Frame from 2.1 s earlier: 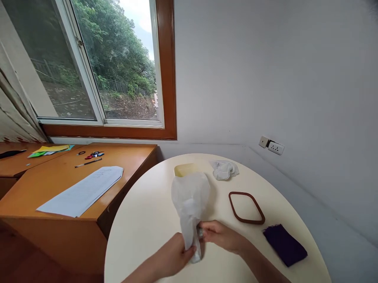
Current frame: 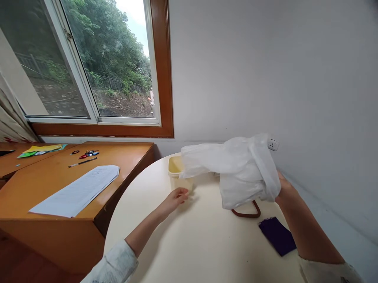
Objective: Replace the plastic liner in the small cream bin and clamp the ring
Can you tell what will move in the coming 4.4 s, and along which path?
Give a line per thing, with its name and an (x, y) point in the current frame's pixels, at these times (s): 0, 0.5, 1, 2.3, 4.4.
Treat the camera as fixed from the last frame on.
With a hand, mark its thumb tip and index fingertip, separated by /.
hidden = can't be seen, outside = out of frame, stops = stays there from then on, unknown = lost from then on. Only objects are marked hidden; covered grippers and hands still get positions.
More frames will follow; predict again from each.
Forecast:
white plastic bag: (237, 167) (215, 217) (199, 213) (148, 224) (155, 223)
left hand: (189, 194)/(190, 192) (196, 193)/(210, 198) (174, 183)/(177, 180) (156, 177)/(152, 173) (155, 180)/(155, 176)
right hand: (260, 178)/(255, 173) (246, 255)/(231, 238) (236, 253)/(230, 248) (235, 253)/(225, 249) unknown

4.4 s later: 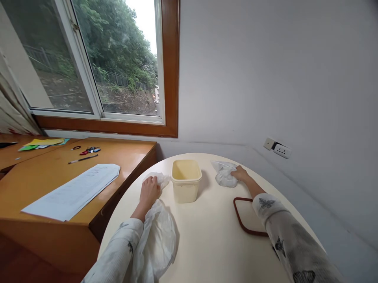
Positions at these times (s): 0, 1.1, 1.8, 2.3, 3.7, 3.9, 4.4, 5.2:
white plastic bag: (155, 232) (144, 239) (139, 238) stops
white plastic bag: hidden (259, 223) (256, 254) (230, 245) (223, 249) (222, 243) (225, 240) (217, 238)
left hand: (156, 185)/(157, 180) (156, 180)/(158, 176) (203, 201)/(203, 200) (217, 215)/(214, 218) (216, 223)/(212, 223) (210, 213)/(205, 215) (211, 217)/(211, 212) (203, 207)/(196, 214)

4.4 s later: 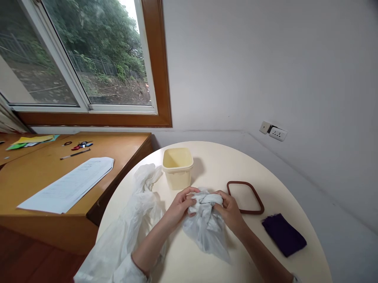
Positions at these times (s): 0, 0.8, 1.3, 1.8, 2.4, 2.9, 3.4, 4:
white plastic bag: (206, 222) (198, 220) (207, 229) (202, 217) (204, 215) (206, 214) (212, 226) (218, 218)
left hand: (199, 201)/(200, 196) (192, 192)/(186, 199) (206, 207)/(204, 203) (190, 187)/(189, 189) (184, 203)/(185, 198) (177, 202)/(176, 199) (203, 200)/(204, 204) (183, 186)/(180, 189)
right hand: (212, 205)/(211, 203) (206, 210)/(209, 212) (214, 210)/(218, 211) (208, 212)/(217, 210) (217, 201)/(225, 205) (221, 198)/(221, 193) (225, 202)/(223, 195) (236, 188)/(230, 182)

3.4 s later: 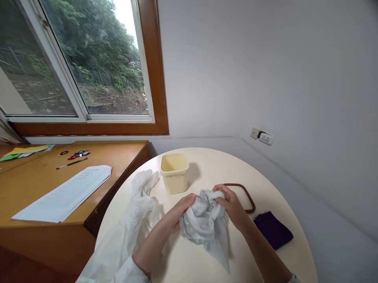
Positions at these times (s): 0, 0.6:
white plastic bag: (205, 220) (209, 210)
left hand: (197, 197)/(198, 201) (179, 183)/(177, 186)
right hand: (217, 199)/(215, 193) (225, 185)/(220, 181)

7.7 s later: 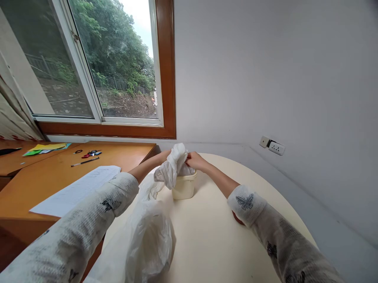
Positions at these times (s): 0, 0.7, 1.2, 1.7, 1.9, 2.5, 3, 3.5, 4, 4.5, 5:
white plastic bag: (175, 164) (174, 169) (173, 168) (170, 173) (172, 171) (180, 177) (193, 199) (192, 198) (203, 167) (199, 164) (201, 161)
small cream bin: (184, 185) (184, 185) (184, 185) (184, 185) (186, 183) (188, 185) (205, 200) (210, 211) (208, 211) (208, 211) (199, 211)
left hand: (179, 164)/(179, 162) (177, 165)/(179, 165) (178, 164)/(178, 162) (176, 165)/(178, 164) (171, 164)/(177, 159) (178, 180)/(181, 175) (191, 197)/(191, 195) (188, 183)/(185, 190) (192, 158)/(195, 164) (186, 143)/(191, 146) (199, 130)/(201, 133)
right hand: (186, 163)/(182, 164) (185, 167)/(180, 166) (183, 166)/(181, 165) (178, 169)/(177, 168) (187, 166)/(183, 164) (193, 181)/(194, 180) (210, 204)/(214, 204) (207, 221)/(211, 191) (215, 158)/(212, 157) (214, 159)/(209, 151) (208, 193)/(202, 185)

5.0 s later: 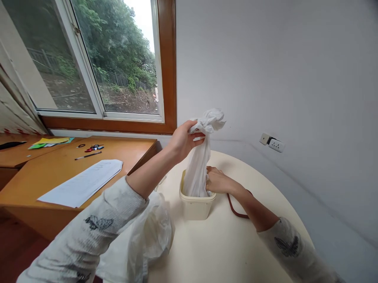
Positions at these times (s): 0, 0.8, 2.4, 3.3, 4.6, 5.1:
white plastic bag: (200, 153) (199, 159) (194, 152) (186, 154) (199, 205) (201, 193)
left hand: (198, 122)/(200, 125) (194, 128)/(203, 138) (175, 128)/(172, 127) (172, 130)/(172, 138) (195, 197)/(194, 190) (189, 180)/(187, 180)
right hand: (206, 185)/(201, 177) (207, 158)/(203, 155) (229, 130)/(231, 130) (197, 158)/(191, 156) (215, 211)/(203, 194) (216, 201)/(215, 208)

